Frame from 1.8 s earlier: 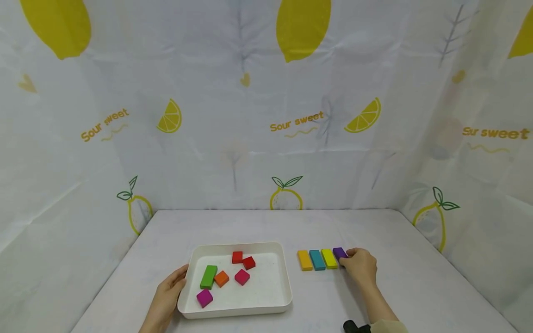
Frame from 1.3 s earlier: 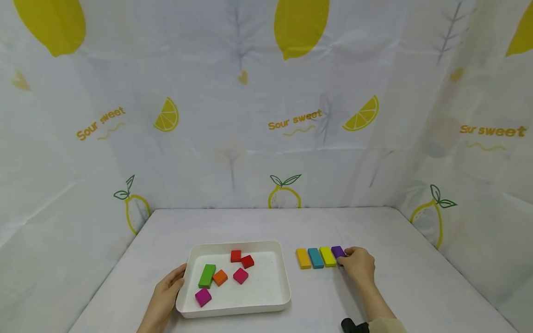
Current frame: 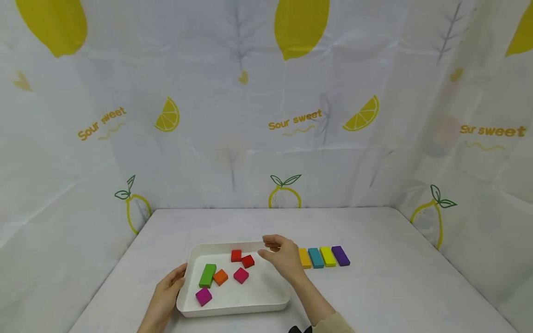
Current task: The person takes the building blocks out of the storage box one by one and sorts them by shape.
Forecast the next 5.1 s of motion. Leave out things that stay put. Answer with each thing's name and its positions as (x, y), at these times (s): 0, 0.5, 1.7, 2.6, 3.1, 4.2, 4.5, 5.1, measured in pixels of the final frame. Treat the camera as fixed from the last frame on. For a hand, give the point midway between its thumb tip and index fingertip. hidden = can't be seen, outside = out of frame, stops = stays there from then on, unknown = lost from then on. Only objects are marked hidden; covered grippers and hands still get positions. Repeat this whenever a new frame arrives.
green rectangular block: (207, 276) (207, 276) (207, 276) (207, 275) (208, 275) (234, 251) (250, 246) (291, 237)
right hand: (267, 246) (226, 262) (212, 271) (213, 278) (213, 278) (239, 253) (256, 247) (297, 239)

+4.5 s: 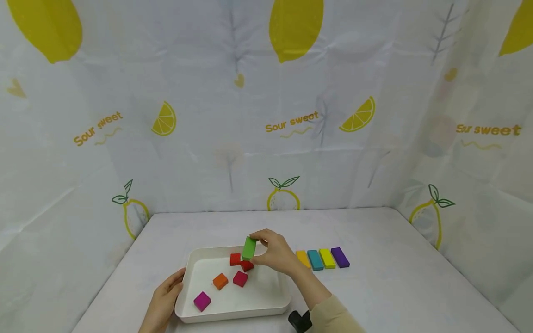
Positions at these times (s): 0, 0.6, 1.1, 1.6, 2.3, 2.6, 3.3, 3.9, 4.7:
green rectangular block: (249, 249) (289, 239) (331, 241) (353, 251) (354, 256) stops
right hand: (255, 250) (296, 241) (338, 242) (361, 253) (363, 258) (362, 257) (362, 256) (341, 237) (270, 247)

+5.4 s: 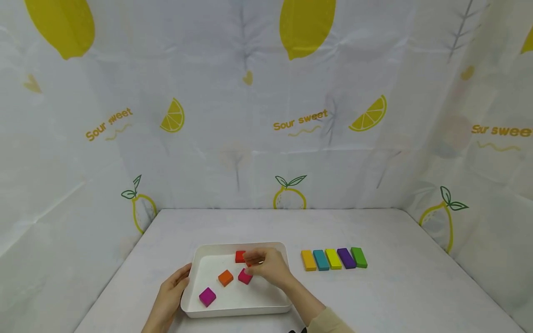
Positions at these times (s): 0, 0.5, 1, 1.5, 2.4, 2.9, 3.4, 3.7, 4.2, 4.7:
pink square block: (245, 277) (245, 277) (245, 276) (245, 276) (244, 275) (261, 261) (288, 251) (299, 251) (310, 266) (308, 280)
right hand: (250, 265) (251, 273) (249, 277) (249, 278) (249, 277) (266, 262) (294, 251) (306, 251) (314, 267) (314, 282)

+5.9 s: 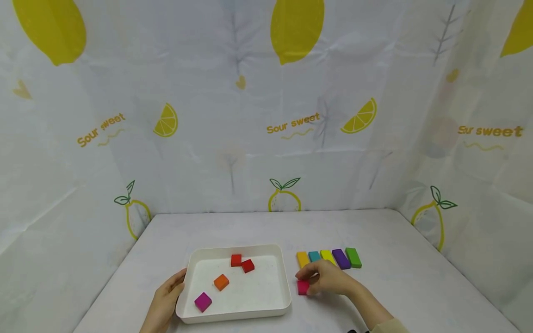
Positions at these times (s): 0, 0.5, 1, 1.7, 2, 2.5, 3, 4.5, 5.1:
orange square block: (222, 282) (222, 282) (222, 282) (222, 282) (222, 282) (222, 282) (221, 282) (230, 275) (252, 261)
right hand: (308, 287) (300, 272) (266, 263) (234, 268) (230, 275) (227, 279) (224, 283) (233, 278) (256, 261)

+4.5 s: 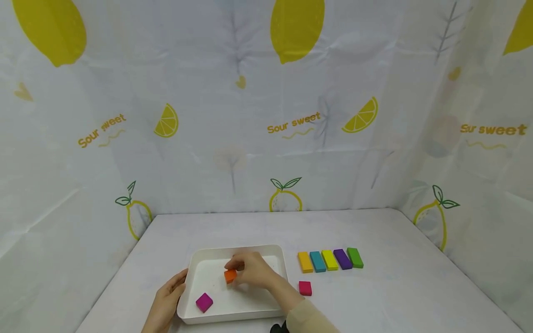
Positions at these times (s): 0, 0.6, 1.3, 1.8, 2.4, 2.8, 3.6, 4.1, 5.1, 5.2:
orange square block: (231, 276) (253, 262) (284, 252) (310, 259) (319, 275) (319, 283) stops
right hand: (234, 278) (257, 262) (289, 254) (316, 260) (325, 279) (324, 288) (324, 292) (323, 278) (263, 261) (259, 262)

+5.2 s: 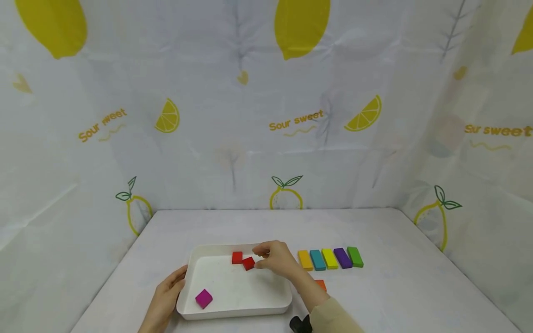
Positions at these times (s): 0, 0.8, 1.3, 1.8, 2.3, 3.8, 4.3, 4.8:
red square block: (249, 264) (249, 264) (248, 263) (248, 265) (248, 267) (279, 249) (292, 249) (310, 255)
right hand: (259, 260) (249, 259) (246, 263) (250, 267) (251, 269) (282, 251) (295, 250) (314, 256)

